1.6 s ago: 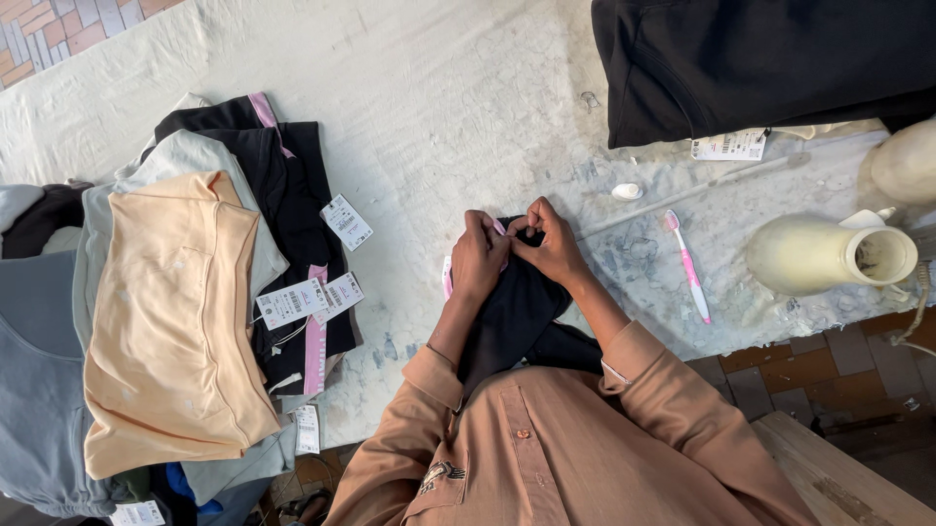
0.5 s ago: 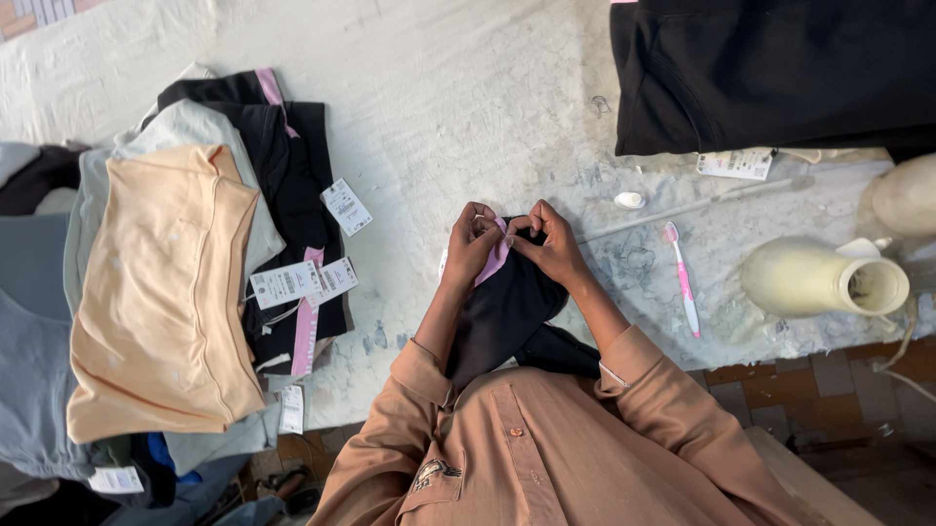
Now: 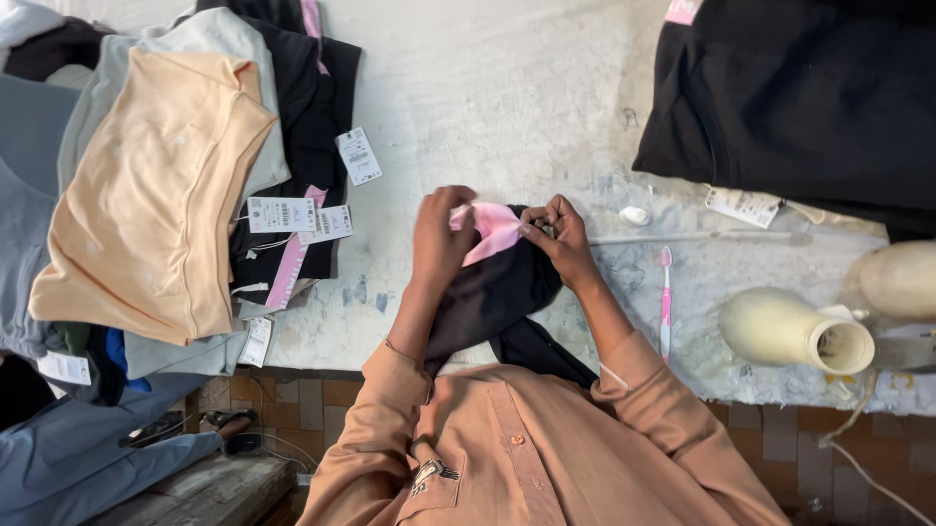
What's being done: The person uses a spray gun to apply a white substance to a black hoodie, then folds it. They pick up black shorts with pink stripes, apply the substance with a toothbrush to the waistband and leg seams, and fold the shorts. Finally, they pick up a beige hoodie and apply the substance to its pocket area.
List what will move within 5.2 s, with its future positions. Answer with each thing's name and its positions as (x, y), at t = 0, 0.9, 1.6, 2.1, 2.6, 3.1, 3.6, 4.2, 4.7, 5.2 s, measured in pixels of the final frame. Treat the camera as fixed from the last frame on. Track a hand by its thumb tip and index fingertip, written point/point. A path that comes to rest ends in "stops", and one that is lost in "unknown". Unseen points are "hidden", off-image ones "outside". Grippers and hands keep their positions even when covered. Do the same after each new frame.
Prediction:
black pants with pink side panels: (494, 292) (475, 319) (473, 322) (475, 320) (479, 319) (483, 316) (480, 317) (491, 296) (488, 289) (498, 302)
left hand: (469, 210)/(470, 192) (493, 269)/(499, 256) (500, 264)/(507, 260) (508, 256)/(512, 257) (517, 260)/(521, 262) (510, 251)/(512, 253) (517, 255)/(515, 257) (499, 214)/(501, 224) (497, 190)/(488, 186) (524, 263)/(517, 211)
right hand: (522, 229)/(552, 223) (511, 267)/(511, 263) (502, 267)/(518, 272) (511, 266)/(517, 262) (516, 263)/(522, 270) (519, 266)/(521, 263) (515, 259)/(519, 267) (574, 255)/(581, 259) (611, 260)/(618, 251) (538, 264)/(525, 238)

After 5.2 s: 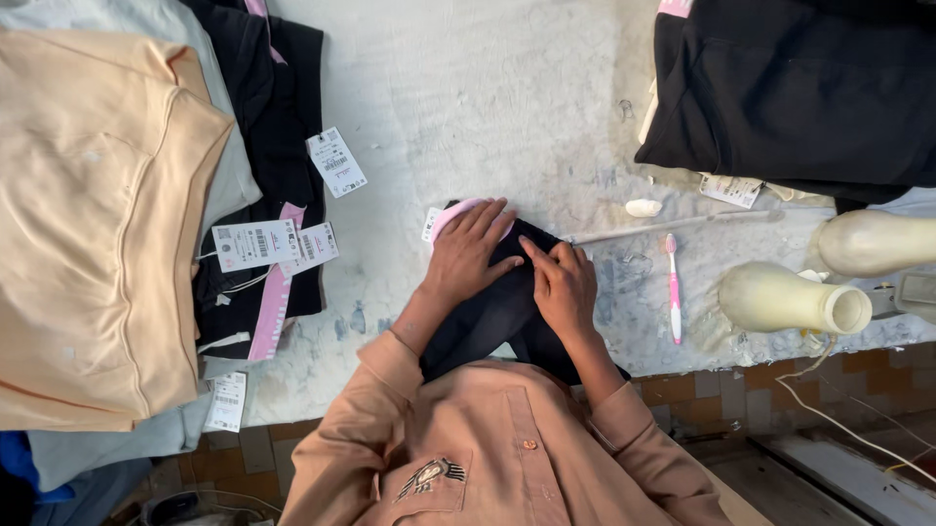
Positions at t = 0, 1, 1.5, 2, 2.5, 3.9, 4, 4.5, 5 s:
small white squeeze bottle: (642, 207) (618, 215) (519, 241) (518, 235) (514, 235) (618, 188) (625, 185) (616, 187) (616, 187)
pink and white toothbrush: (674, 289) (674, 289) (674, 289) (674, 289) (674, 289) (674, 289) (674, 289) (674, 280) (544, 251)
left hand: (530, 264)/(518, 210) (508, 241)/(500, 206) (510, 252)/(500, 201) (512, 256)/(500, 201) (515, 255)/(500, 198) (514, 250)/(500, 190) (511, 245)/(497, 190) (526, 241)/(512, 209) (516, 256)/(512, 206)
right hand: (538, 262)/(524, 237) (608, 221)/(626, 210) (518, 252)/(520, 230) (520, 247)/(523, 227) (519, 246)/(522, 226) (613, 197)/(635, 188) (622, 194)/(649, 186) (661, 287)/(680, 273) (544, 260)/(534, 244)

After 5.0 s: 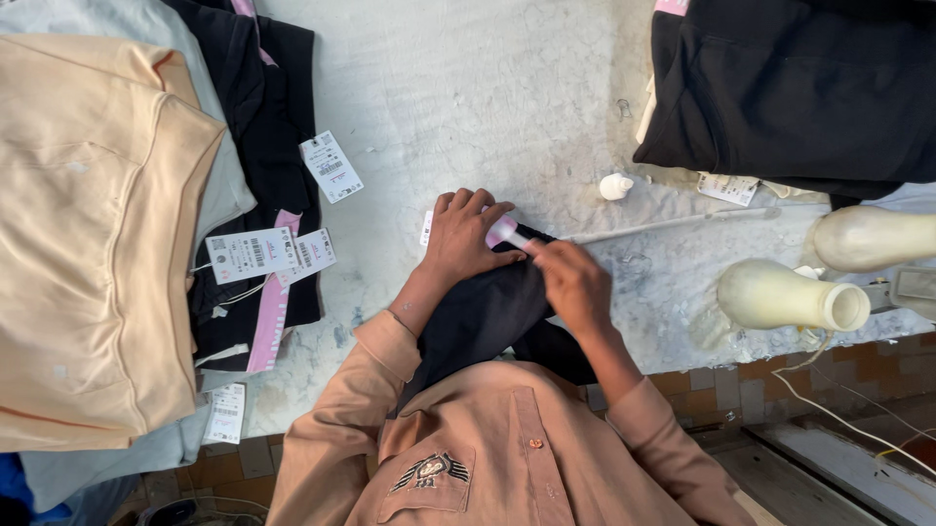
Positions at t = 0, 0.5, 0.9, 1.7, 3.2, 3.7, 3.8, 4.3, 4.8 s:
black pants with pink side panels: (494, 310) (490, 311) (488, 307) (494, 308) (514, 308) (509, 309) (514, 308) (512, 306) (504, 316)
pink and white toothbrush: (544, 253) (535, 260) (538, 254) (533, 257) (526, 258) (524, 258) (548, 245) (542, 249) (528, 267)
left hand: (515, 258)/(510, 207) (521, 262)/(509, 208) (485, 250)/(495, 215) (497, 264)/(499, 211) (522, 251)/(478, 202) (523, 256)/(476, 198) (523, 258)/(478, 198) (527, 264)/(471, 198) (514, 268)/(485, 215)
right hand: (544, 262)/(534, 246) (545, 264)/(534, 245) (538, 265)/(531, 249) (541, 258)/(535, 247) (534, 261)/(527, 247) (537, 262)/(531, 252) (549, 251)/(546, 239) (547, 252)/(536, 243) (524, 272)/(524, 258)

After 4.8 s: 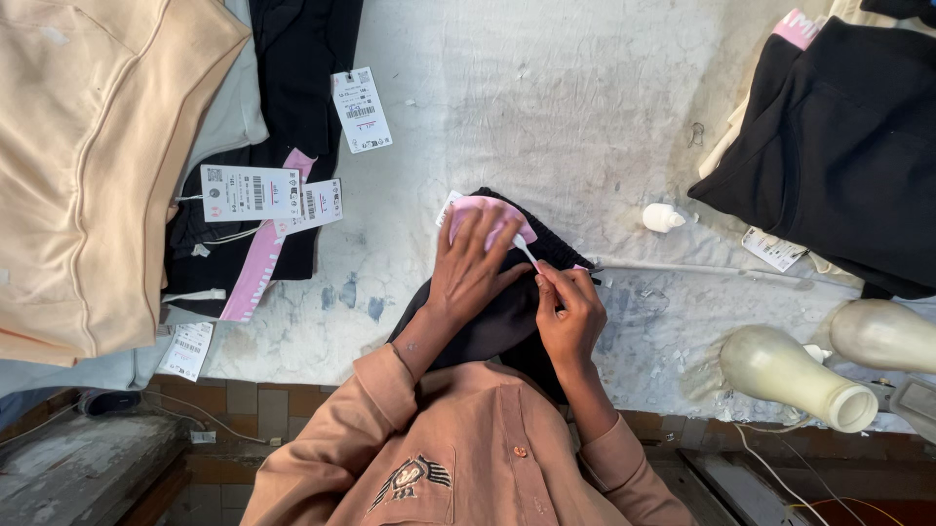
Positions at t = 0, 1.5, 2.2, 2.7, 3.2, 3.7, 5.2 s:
black pants with pink side panels: (505, 316) (506, 313) (510, 306) (509, 309) (509, 310) (512, 309) (471, 271)
pink and white toothbrush: (547, 278) (564, 277) (588, 261) (568, 258) (578, 262) (559, 259) (709, 304)
left hand: (527, 267)/(515, 205) (526, 278)/(495, 189) (531, 274)/(494, 183) (526, 272)/(507, 204) (524, 274)/(508, 206) (524, 278)/(510, 200) (447, 54)/(435, 106)
right hand: (538, 276)/(542, 261) (558, 276)/(554, 264) (578, 263)/(580, 251) (565, 254)/(568, 242) (567, 259)/(569, 245) (562, 263)/(555, 250) (543, 284)/(557, 261)

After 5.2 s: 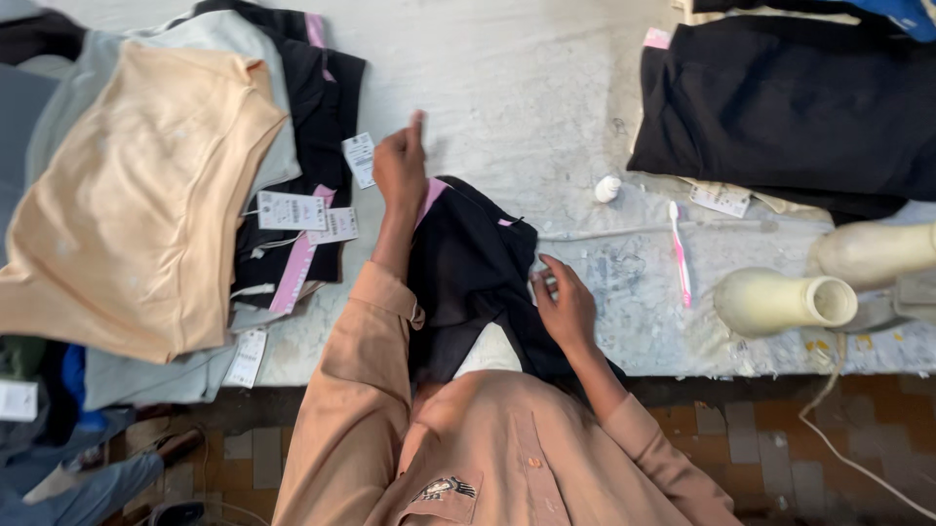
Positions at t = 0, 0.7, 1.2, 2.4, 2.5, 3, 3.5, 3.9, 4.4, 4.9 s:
black pants with pink side panels: (471, 278) (430, 305) (525, 421) (458, 278) (454, 286) (445, 237) (453, 274) (452, 283) (481, 294) (475, 262)
left hand: (417, 115)/(419, 156) (345, 249)/(357, 249) (365, 394)/(346, 390) (507, 455)/(513, 421) (523, 475)/(523, 432) (356, 362)/(316, 347) (407, 436)/(430, 435) (393, 210)/(396, 204) (466, 149)/(443, 116) (420, 156)/(400, 128)
right hand: (533, 276)/(542, 256) (471, 300)/(507, 248) (552, 424)/(561, 374) (577, 454)/(556, 402) (584, 475)/(578, 394) (634, 449)/(628, 422) (409, 486)/(424, 399) outside/(386, 461) (581, 424)/(579, 393) (552, 366)/(577, 335)

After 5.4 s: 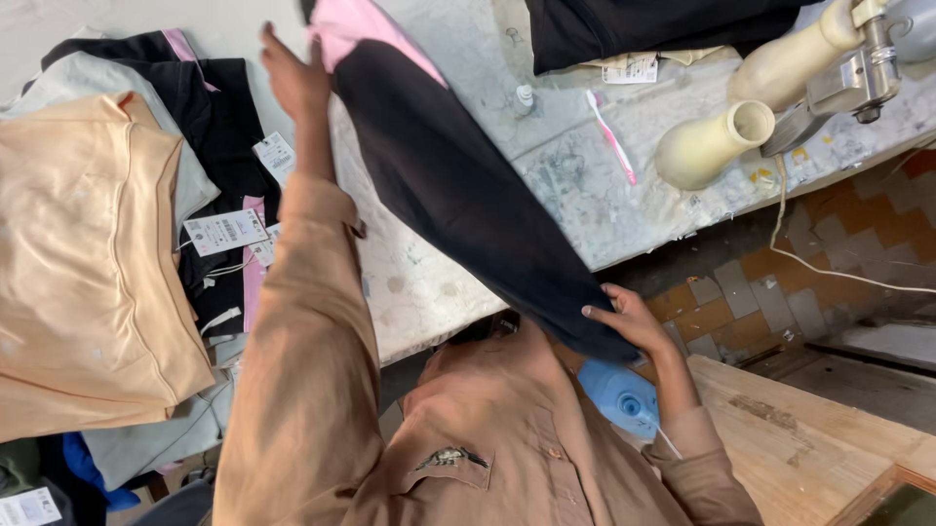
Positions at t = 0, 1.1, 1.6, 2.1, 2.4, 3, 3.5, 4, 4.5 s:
black pants with pink side panels: (446, 183) (449, 145) (513, 172) (594, 232) (509, 175) (483, 168) (534, 254) (546, 265) (537, 259)
left hand: (325, 22)/outside (485, 162)/(499, 164) (481, 248)/(459, 208) (303, 68)/(301, 64) (442, 22)/(424, 7) (505, 272)/(519, 276) (486, 251)/(467, 254) (440, 127)/(429, 92) (436, 101)/(435, 99)
right hand: (586, 313)/(582, 294) (636, 210)/(662, 141) (652, 205)/(667, 156) outside (694, 330)/(656, 319) (568, 280)/(581, 250) (659, 403)/(650, 374) (675, 425)/(668, 403) (651, 401)/(648, 385)

